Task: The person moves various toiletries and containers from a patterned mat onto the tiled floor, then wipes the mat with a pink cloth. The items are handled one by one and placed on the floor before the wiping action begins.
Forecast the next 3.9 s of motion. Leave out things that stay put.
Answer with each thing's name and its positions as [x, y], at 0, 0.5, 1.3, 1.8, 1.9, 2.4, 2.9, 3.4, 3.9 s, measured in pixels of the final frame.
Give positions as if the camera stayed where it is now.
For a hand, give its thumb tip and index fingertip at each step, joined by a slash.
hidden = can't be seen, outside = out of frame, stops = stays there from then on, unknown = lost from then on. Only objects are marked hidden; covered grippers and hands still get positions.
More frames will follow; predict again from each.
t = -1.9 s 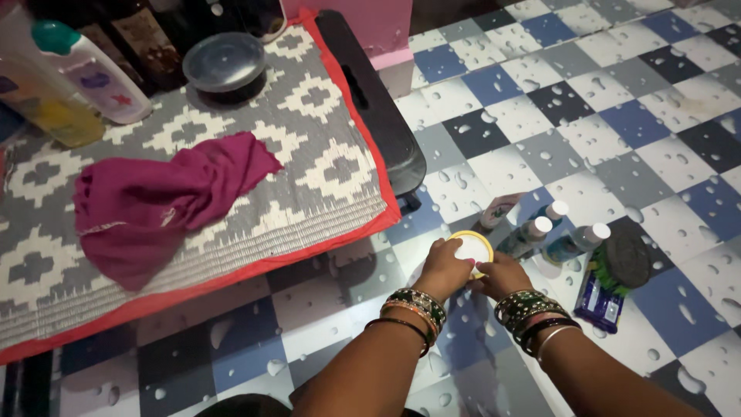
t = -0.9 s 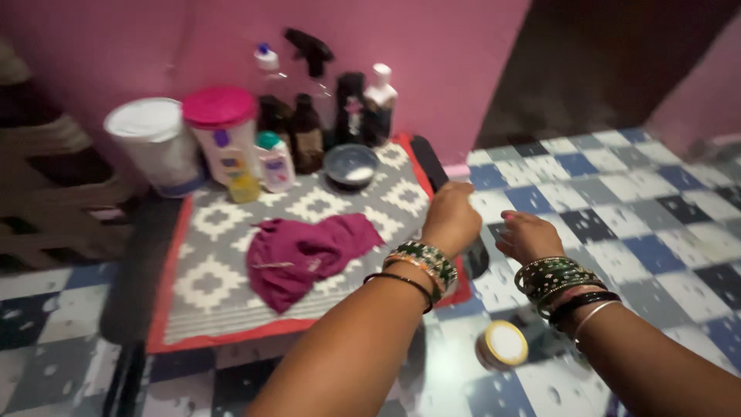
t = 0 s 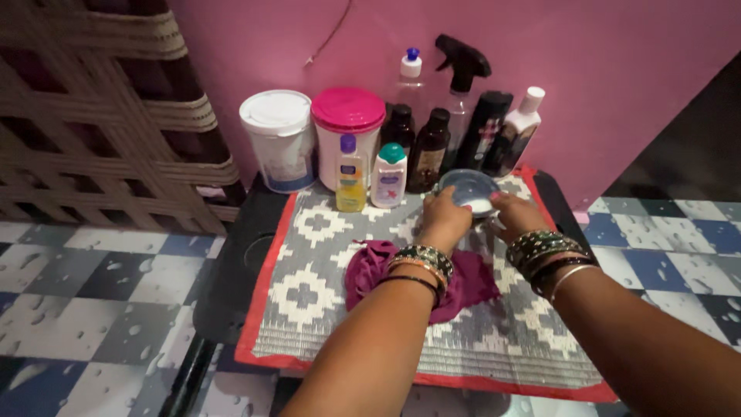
clear round plastic container with white contents: [469, 193] [495, 197] outside outside outside outside outside stops
left hand: [467, 210]/[450, 188] [481, 204]/[473, 196] outside outside outside outside outside [491, 212]/[496, 173] [358, 193]/[347, 119]
right hand: [497, 194]/[494, 193] [542, 210]/[533, 212] outside outside outside outside outside [560, 232]/[551, 221] [391, 192]/[403, 159]

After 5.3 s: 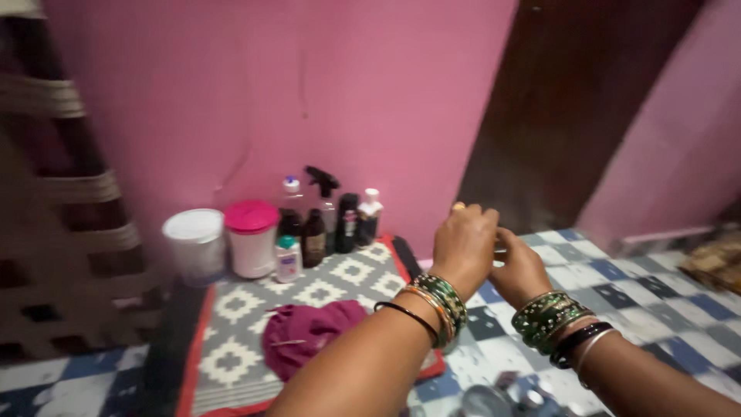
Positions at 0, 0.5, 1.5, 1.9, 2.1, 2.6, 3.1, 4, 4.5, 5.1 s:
yellow face wash bottle with purple cap: hidden [588, 387] outside outside stops
white bottle with teal cap: [287, 259] [287, 259] [287, 259] [287, 259] [287, 259] [287, 259] hidden hidden [322, 254] [451, 262]
left hand: [487, 232]/[490, 228] [623, 350]/[628, 341] [589, 392]/[592, 386] [592, 385]/[592, 375] [572, 358]/[571, 350] [399, 284]/[401, 268] [293, 247]/[291, 220] [292, 255]/[294, 240] [311, 253]/[310, 242] [437, 264]/[444, 236]
right hand: [479, 264]/[490, 231] [605, 361]/[616, 344] outside outside/[598, 408] [570, 380]/[575, 367] [412, 292]/[411, 265] [319, 276]/[311, 238] [321, 274]/[310, 239] [326, 268]/[319, 233] [447, 265]/[452, 249]

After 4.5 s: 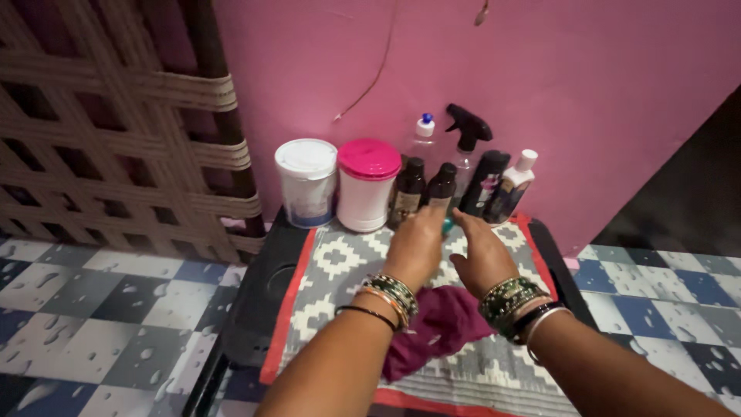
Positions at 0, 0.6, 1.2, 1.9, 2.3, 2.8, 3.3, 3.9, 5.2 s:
white bottle with teal cap: [445, 232] [675, 310] outside outside outside outside outside hidden hidden
reddish-brown bottle with black cap: [439, 190] [439, 190] [439, 190] [439, 190] [439, 190] [439, 190] [439, 190] [439, 190] [502, 221]
left hand: [438, 232]/[441, 217] [661, 313]/[694, 271] outside outside outside outside outside [510, 222]/[518, 178] [510, 235]/[496, 221]
right hand: [454, 257]/[456, 209] [672, 316]/[688, 292] outside outside outside outside outside [533, 252]/[536, 211] [516, 231]/[530, 205]

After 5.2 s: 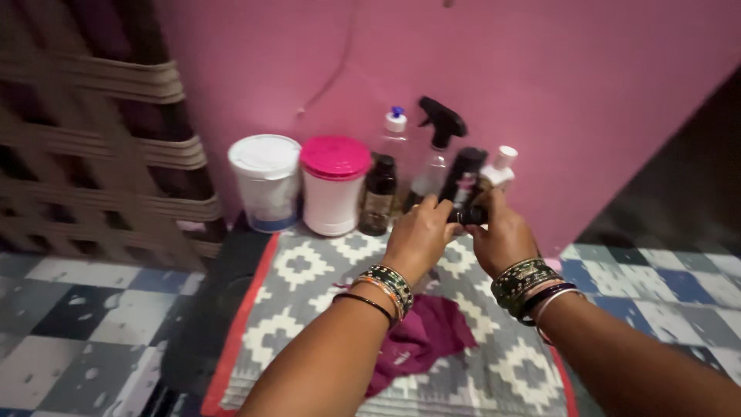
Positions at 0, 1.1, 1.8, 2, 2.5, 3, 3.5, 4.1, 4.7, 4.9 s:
reddish-brown bottle with black cap: [461, 217] outside outside hidden hidden hidden hidden hidden outside outside
dark brown bottle with black cap: [377, 196] [377, 196] [377, 196] [377, 196] [377, 196] [397, 200] [418, 205] [442, 202] outside outside
left hand: [462, 229]/[448, 216] outside/[710, 412] outside/[697, 406] outside/[710, 388] [584, 255]/[588, 208] [408, 193]/[410, 155] [398, 198]/[410, 172] [440, 216]/[442, 179] [728, 313]/outside outside
right hand: [468, 225]/[482, 198] outside outside/[712, 416] outside/[718, 388] [573, 271]/[590, 232] [438, 222]/[431, 178] [422, 217]/[417, 175] [445, 220]/[448, 177] [721, 314]/outside outside

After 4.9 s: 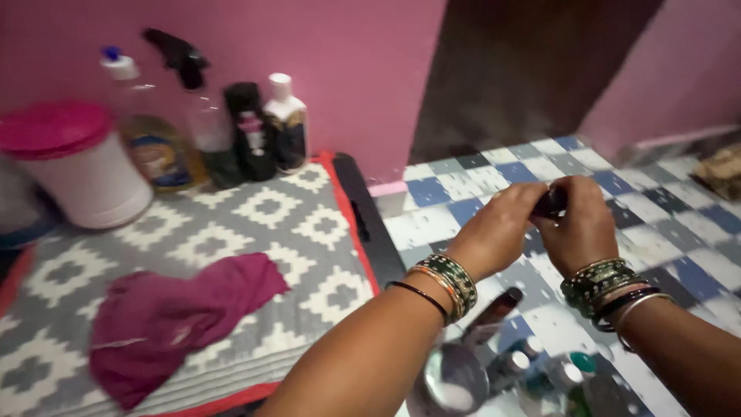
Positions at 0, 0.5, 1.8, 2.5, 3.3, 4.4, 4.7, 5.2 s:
dark brown bottle with black cap: [549, 205] [563, 303] [541, 328] stops
white container with pink lid: [79, 164] [79, 164] [79, 164] [79, 164] [110, 165] [444, 121] [678, 228] outside
left hand: [523, 218]/[543, 184] [542, 276]/[556, 251] [494, 214]/[503, 178] [127, 141]/[108, 93] [73, 185]/[47, 140] [396, 150]/[356, 75] [656, 262]/[628, 181] outside
right hand: [534, 213]/[559, 188] [574, 301]/[597, 282] [507, 223]/[517, 190] [186, 186]/[171, 139] [122, 182]/[120, 135] [494, 128]/[511, 94] outside outside

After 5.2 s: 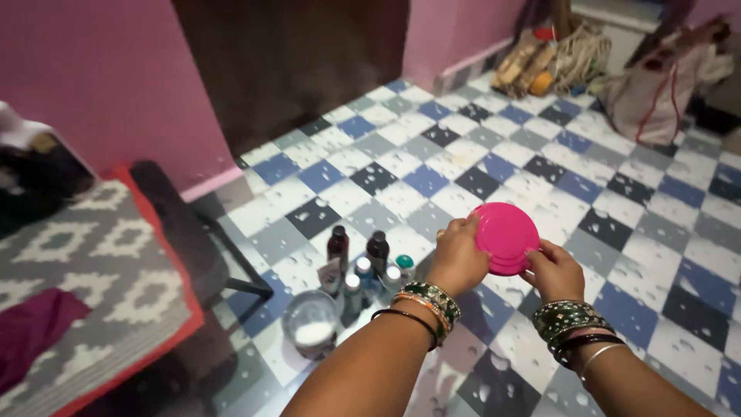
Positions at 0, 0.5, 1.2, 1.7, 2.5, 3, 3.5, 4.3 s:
white container with pink lid: [502, 240] [504, 286] [481, 308] stops
left hand: [488, 256]/[473, 215] [501, 293]/[493, 276] [481, 245]/[476, 223] [307, 86]/[297, 33] unknown
right hand: [532, 251]/[534, 242] [526, 293]/[524, 293] [489, 254]/[506, 238] [348, 122]/[367, 72] unknown

